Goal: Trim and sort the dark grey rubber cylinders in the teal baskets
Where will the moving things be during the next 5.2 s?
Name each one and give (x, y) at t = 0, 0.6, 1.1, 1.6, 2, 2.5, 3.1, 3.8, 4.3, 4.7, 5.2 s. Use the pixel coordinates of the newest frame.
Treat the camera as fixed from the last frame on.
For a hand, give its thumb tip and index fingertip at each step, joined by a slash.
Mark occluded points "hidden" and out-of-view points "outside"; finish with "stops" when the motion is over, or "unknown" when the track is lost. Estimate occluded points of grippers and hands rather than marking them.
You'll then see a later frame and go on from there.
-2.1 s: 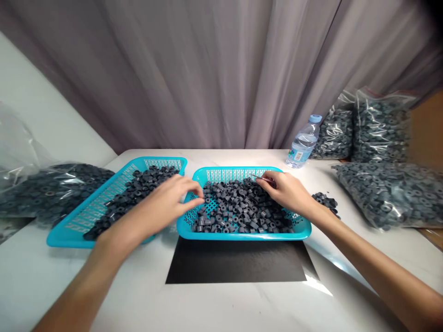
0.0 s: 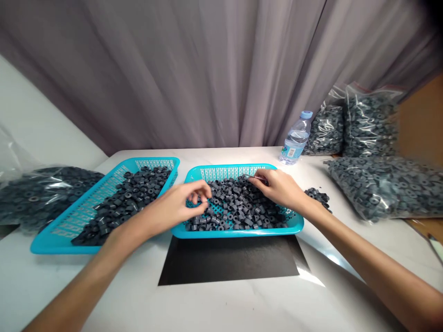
left hand: (205, 203)/(208, 201) (214, 202)/(217, 203) (125, 184)/(129, 182) (216, 209)/(212, 213) (220, 209)/(217, 212) (127, 183)/(131, 182) (238, 187)/(237, 191) (237, 179)/(230, 181) (234, 171)/(239, 177) (233, 166)/(240, 177) (241, 181)/(236, 181)

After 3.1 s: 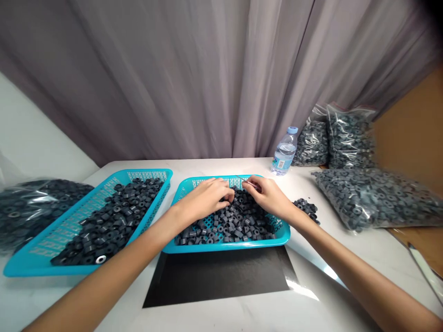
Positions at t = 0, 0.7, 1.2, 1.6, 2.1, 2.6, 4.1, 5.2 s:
left hand: (231, 200)/(230, 204) (229, 192)/(223, 194) (227, 185)/(232, 191) (226, 180)/(233, 190) (234, 194)/(229, 194) (228, 192)/(229, 192) (227, 193)/(229, 195) (128, 197)/(127, 197)

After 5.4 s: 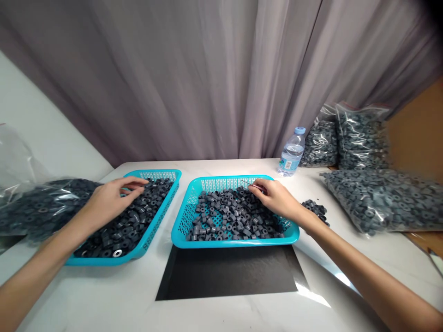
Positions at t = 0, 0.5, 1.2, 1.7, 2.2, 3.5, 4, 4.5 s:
teal plastic basket: (233, 212) (228, 217) (222, 213) stops
small metal snips: (255, 185) (266, 166) (280, 164) (267, 175) (264, 177) hidden hidden hidden
left hand: (148, 188)/(150, 184) (240, 190)/(243, 187) (248, 198)/(248, 201) (253, 214)/(247, 212) (251, 207)/(250, 205) (184, 185)/(179, 190) (203, 188)/(204, 188) (255, 217)/(252, 217)
right hand: (250, 187)/(258, 196) (262, 168)/(257, 177) (275, 164)/(268, 168) (260, 175)/(253, 171) (257, 178)/(251, 175) (260, 177)/(260, 189) (258, 180)/(257, 190) (257, 179)/(258, 190)

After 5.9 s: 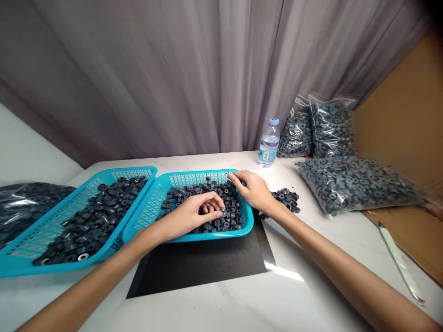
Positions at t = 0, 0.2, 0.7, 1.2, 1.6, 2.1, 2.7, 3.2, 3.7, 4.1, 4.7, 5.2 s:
dark grey rubber cylinder: (221, 209) (221, 212) (205, 216) (206, 213) (205, 213) (189, 217) hidden hidden hidden hidden hidden hidden
dark grey rubber cylinder: hidden hidden hidden hidden hidden hidden hidden hidden hidden (237, 217) (233, 214) (213, 209)
left hand: (225, 212)/(223, 210) (220, 212)/(219, 210) (205, 217)/(214, 211) (205, 208)/(215, 210) (205, 203)/(215, 213) (197, 198)/(207, 209) (142, 189)/(147, 186) (238, 204)/(225, 208) (228, 199)/(221, 201) (238, 217)/(240, 220) (233, 214)/(230, 211) (218, 202)/(221, 210)

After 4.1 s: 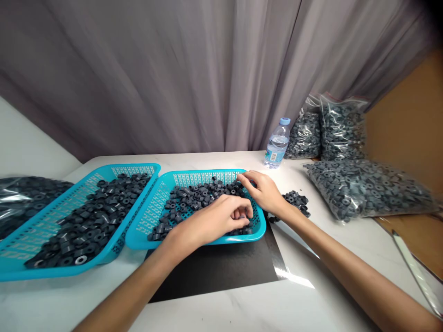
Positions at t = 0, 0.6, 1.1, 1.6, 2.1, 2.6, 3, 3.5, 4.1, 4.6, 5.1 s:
dark grey rubber cylinder: (248, 219) (244, 216) (222, 210) (221, 206) (222, 214) hidden hidden hidden hidden hidden hidden
dark grey rubber cylinder: hidden hidden hidden hidden hidden hidden hidden hidden hidden (218, 197) (209, 201)
left hand: (249, 220)/(250, 223) (244, 216)/(240, 213) (226, 203)/(230, 212) (229, 192)/(236, 213) (230, 192)/(240, 213) (108, 191)/(117, 195) (172, 195)/(179, 195) (228, 204)/(220, 204) (218, 200)/(215, 203) (220, 200)/(221, 203) (210, 203)/(201, 204)

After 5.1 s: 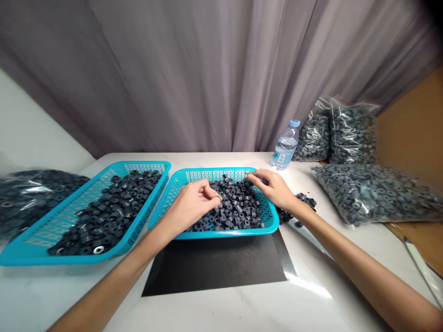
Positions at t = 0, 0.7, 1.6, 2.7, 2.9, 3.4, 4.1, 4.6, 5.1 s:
dark grey rubber cylinder: (219, 198) (219, 210) hidden hidden hidden hidden hidden hidden hidden
left hand: (220, 200)/(211, 201) (220, 207)/(227, 207) (143, 181)/(144, 184) (211, 207)/(215, 208) (212, 209)/(219, 202) (216, 217)/(220, 208) (168, 193)/(169, 189) (221, 190)/(220, 191) (239, 190)/(238, 193)

